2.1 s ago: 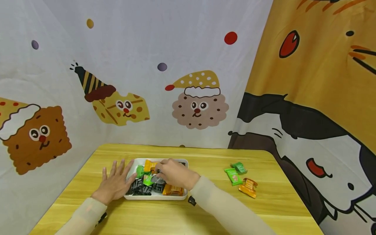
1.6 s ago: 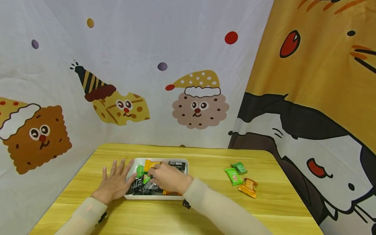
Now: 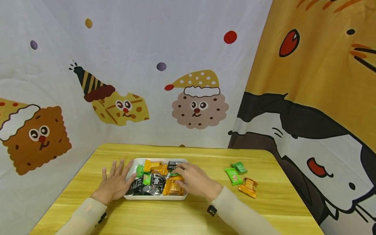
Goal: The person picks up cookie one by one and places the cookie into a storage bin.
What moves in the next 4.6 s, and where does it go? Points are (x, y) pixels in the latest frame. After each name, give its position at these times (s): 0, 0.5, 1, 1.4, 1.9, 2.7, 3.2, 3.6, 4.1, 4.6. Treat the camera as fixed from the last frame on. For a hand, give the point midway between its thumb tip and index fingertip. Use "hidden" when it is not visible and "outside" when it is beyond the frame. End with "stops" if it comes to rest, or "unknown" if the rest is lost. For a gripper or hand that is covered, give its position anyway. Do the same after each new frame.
light green cookie packet: (233, 176) (233, 176) (233, 176) (233, 176) (230, 175) (225, 178) (221, 179) (216, 178) (210, 176) (198, 173)
right hand: (174, 178) (192, 175) (212, 174) (224, 175) (227, 177) (223, 179) (221, 181) (217, 179) (210, 177) (198, 175)

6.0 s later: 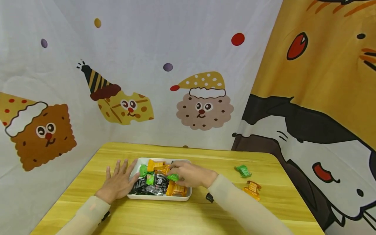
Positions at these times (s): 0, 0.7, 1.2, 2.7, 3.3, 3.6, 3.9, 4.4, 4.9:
dark green cookie packet: (243, 171) (243, 171) (243, 171) (240, 171) (240, 172) (238, 172) (237, 172) (233, 172) (225, 171)
right hand: (172, 181) (182, 179) (200, 180) (237, 171) (237, 173) (237, 174) (235, 173) (230, 173) (223, 172)

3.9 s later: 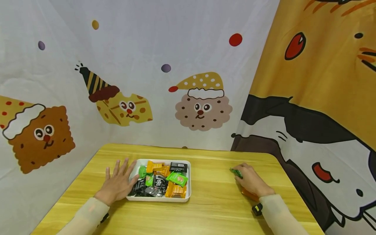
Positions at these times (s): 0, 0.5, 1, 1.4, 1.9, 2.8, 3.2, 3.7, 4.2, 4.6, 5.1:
dark green cookie packet: (237, 173) (232, 172) (224, 172) (219, 171) (212, 170) (197, 167) (188, 165) (171, 167) (161, 174) stops
right hand: (235, 174) (230, 174) (222, 173) (217, 173) (210, 172) (194, 169) (184, 168) (169, 170) (160, 175) (170, 175) (210, 177)

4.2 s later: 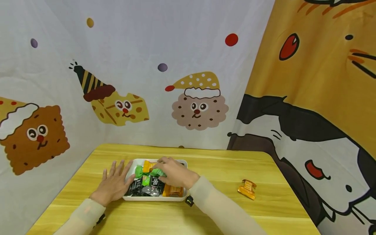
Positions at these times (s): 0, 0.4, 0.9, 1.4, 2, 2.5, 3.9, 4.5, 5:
orange cookie packet: (247, 189) (247, 189) (247, 189) (244, 185) (246, 188) (246, 188) (242, 187) (237, 182) (225, 177)
right hand: (157, 174) (167, 175) (207, 176) (238, 181) (247, 187) (246, 187) (241, 187) (235, 181) (223, 176)

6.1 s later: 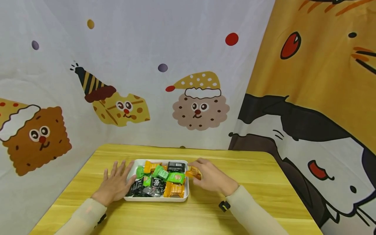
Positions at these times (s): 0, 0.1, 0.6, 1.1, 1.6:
orange cookie packet: (193, 173) (190, 172) (176, 171) (171, 172) (173, 175)
right hand: (191, 172) (188, 171) (174, 171) (168, 173) (168, 173)

